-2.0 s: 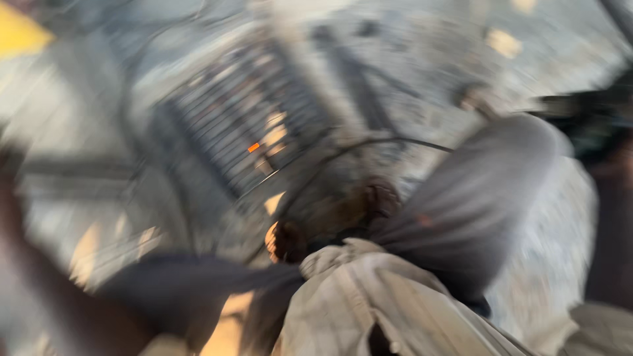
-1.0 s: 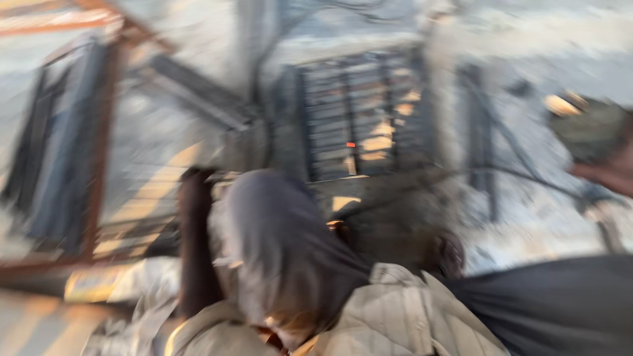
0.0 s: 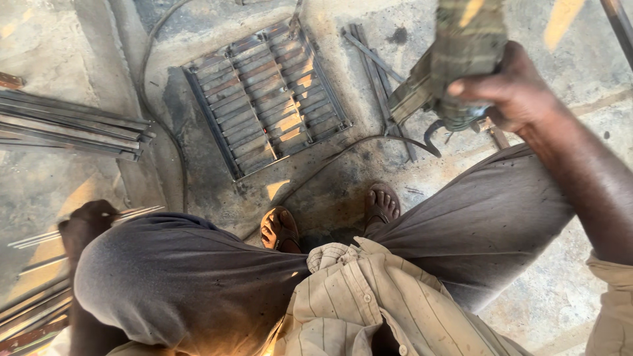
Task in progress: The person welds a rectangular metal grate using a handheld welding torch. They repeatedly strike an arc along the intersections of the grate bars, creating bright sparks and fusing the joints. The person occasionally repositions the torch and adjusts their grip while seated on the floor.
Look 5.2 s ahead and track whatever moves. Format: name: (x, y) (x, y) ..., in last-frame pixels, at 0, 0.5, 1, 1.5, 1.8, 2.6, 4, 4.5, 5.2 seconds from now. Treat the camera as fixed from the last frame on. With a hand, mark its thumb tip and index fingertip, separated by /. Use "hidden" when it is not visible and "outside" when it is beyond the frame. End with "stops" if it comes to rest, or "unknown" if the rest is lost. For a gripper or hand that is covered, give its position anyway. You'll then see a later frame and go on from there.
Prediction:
cloth-wrapped welding electrode holder: (465, 59) (408, 66) (349, 150) (343, 157) (342, 152) (345, 141) hidden (379, 89) (283, 205)
thin welding rod: (87, 227) (89, 223) (168, 161) (170, 169) (164, 170) (171, 164) (227, 75) (275, 27) (240, 148)
left hand: (114, 206)/(119, 210) (99, 101)/(104, 103) (242, 132)/(238, 120) (250, 140)/(248, 129) (250, 140)/(251, 125) (255, 129)/(255, 119) (197, 88)/(179, 49) (173, 73)/(127, 24) (160, 79)/(126, 49)
right hand: (455, 86)/(452, 44) (404, 108)/(404, 63) (354, 174)/(358, 136) (349, 179)/(357, 144) (351, 178)/(352, 152) (357, 163)/(357, 148) unknown

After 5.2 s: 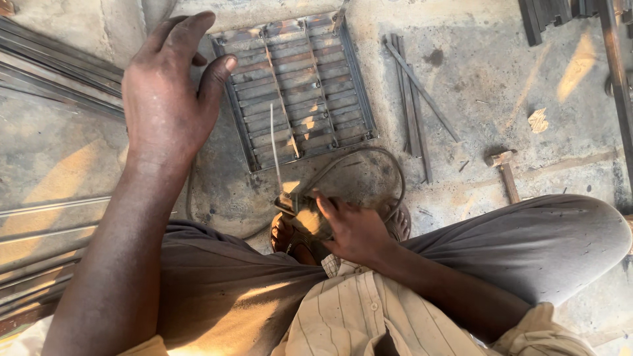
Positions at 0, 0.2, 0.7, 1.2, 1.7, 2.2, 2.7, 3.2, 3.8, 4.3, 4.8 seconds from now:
thin welding rod: (274, 148) (275, 150) (285, 143) (288, 156) (279, 149) (284, 151) (285, 155) (285, 152) (284, 150) stops
left hand: (232, 68)/(205, 26) (239, 74)/(212, 36) (243, 77)/(221, 42) (238, 71)/(224, 39) (245, 74)/(225, 37) (244, 73)/(226, 37) (246, 70)/(226, 35) (248, 71)/(230, 34) stops
right hand: (321, 244)/(317, 188) (320, 243)/(314, 191) (315, 232)/(322, 183) (321, 231)/(313, 195) (323, 239)/(311, 191) (324, 240)/(316, 191) (322, 241)/(318, 194) (321, 240)/(317, 191) (316, 237)/(318, 188) (321, 237)/(317, 187) (322, 236)/(315, 186)

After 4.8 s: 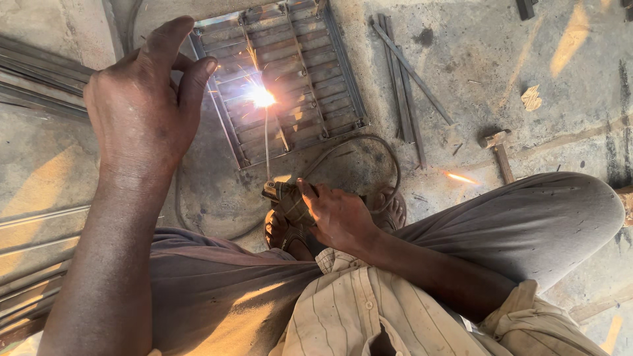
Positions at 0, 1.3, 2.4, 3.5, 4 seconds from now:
cloth-wrapped welding electrode holder: (291, 203) (291, 203) (289, 200) (352, 120) (334, 133)
thin welding rod: (266, 141) (267, 144) (243, 134) (325, 54) (307, 79)
left hand: (212, 62)/(184, 23) (211, 62)/(183, 22) (177, 57)/(156, 25) (170, 76)/(149, 48) (203, 93)/(182, 62)
right hand: (314, 231)/(303, 180) (304, 230)/(302, 180) (308, 226)/(301, 176) (350, 122)/(341, 119) (329, 133)/(323, 130)

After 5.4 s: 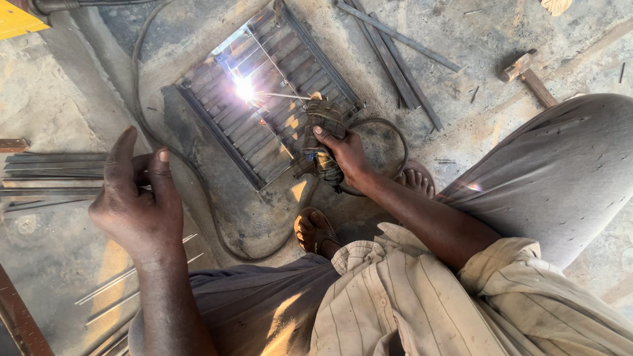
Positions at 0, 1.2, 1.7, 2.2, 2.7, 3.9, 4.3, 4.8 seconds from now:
cloth-wrapped welding electrode holder: (322, 131) (322, 130) (322, 130) (322, 129) (324, 127) (312, 137) stops
left hand: (161, 155)/(129, 138) (161, 152)/(129, 138) (159, 153)/(129, 139) (160, 154)/(128, 140) (162, 152)/(131, 138) (176, 137)/(138, 120) stops
right hand: (319, 132)/(315, 134) (318, 131)/(315, 135) (319, 131)/(315, 135) (319, 130)/(317, 130) (322, 126)/(319, 125) (321, 155)/(322, 114) stops

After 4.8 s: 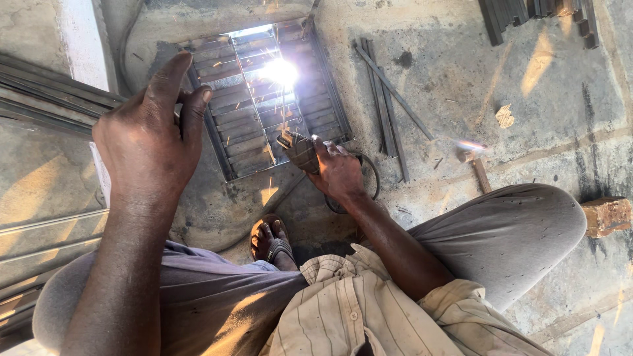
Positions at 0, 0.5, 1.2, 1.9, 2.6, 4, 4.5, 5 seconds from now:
cloth-wrapped welding electrode holder: (302, 152) (303, 152) (303, 151) (303, 150) (303, 151) (336, 117) stops
thin welding rod: (284, 100) (285, 101) (285, 100) (285, 102) (284, 102) (323, 67) (318, 77) (319, 78)
left hand: (205, 92)/(179, 62) (209, 92)/(183, 61) (208, 90)/(182, 59) (206, 91)/(179, 60) (206, 89)/(178, 58) (201, 116)/(184, 86) (195, 114)/(179, 86) (192, 114)/(176, 87)
right hand: (306, 170)/(319, 137) (307, 172)/(320, 136) (308, 171)/(320, 135) (308, 170)/(320, 133) (308, 170)/(320, 135) (319, 123)/(337, 118) (318, 124)/(330, 116) (319, 124)/(330, 120)

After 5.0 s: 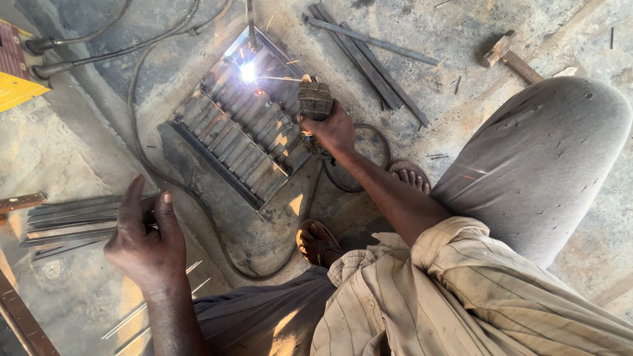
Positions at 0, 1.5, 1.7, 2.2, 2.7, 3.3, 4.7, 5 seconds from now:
cloth-wrapped welding electrode holder: (315, 106) (318, 104) (318, 103) (320, 104) (319, 103) (301, 97) (270, 159) (268, 160)
thin welding rod: (277, 78) (280, 78) (280, 78) (282, 80) (280, 80) (252, 58) (228, 134) (227, 135)
left hand: (166, 193)/(138, 184) (167, 192)/(139, 184) (166, 195)/(138, 185) (170, 190)/(141, 184) (167, 193)/(139, 185) (170, 187)/(140, 179) (157, 175)/(108, 162) (156, 175)/(110, 161)
right hand: (300, 120)/(312, 108) (303, 115)/(314, 110) (303, 115)/(314, 110) (306, 115)/(313, 110) (305, 115)/(314, 109) (296, 120)/(302, 97) (288, 173)/(276, 142) (285, 173)/(271, 140)

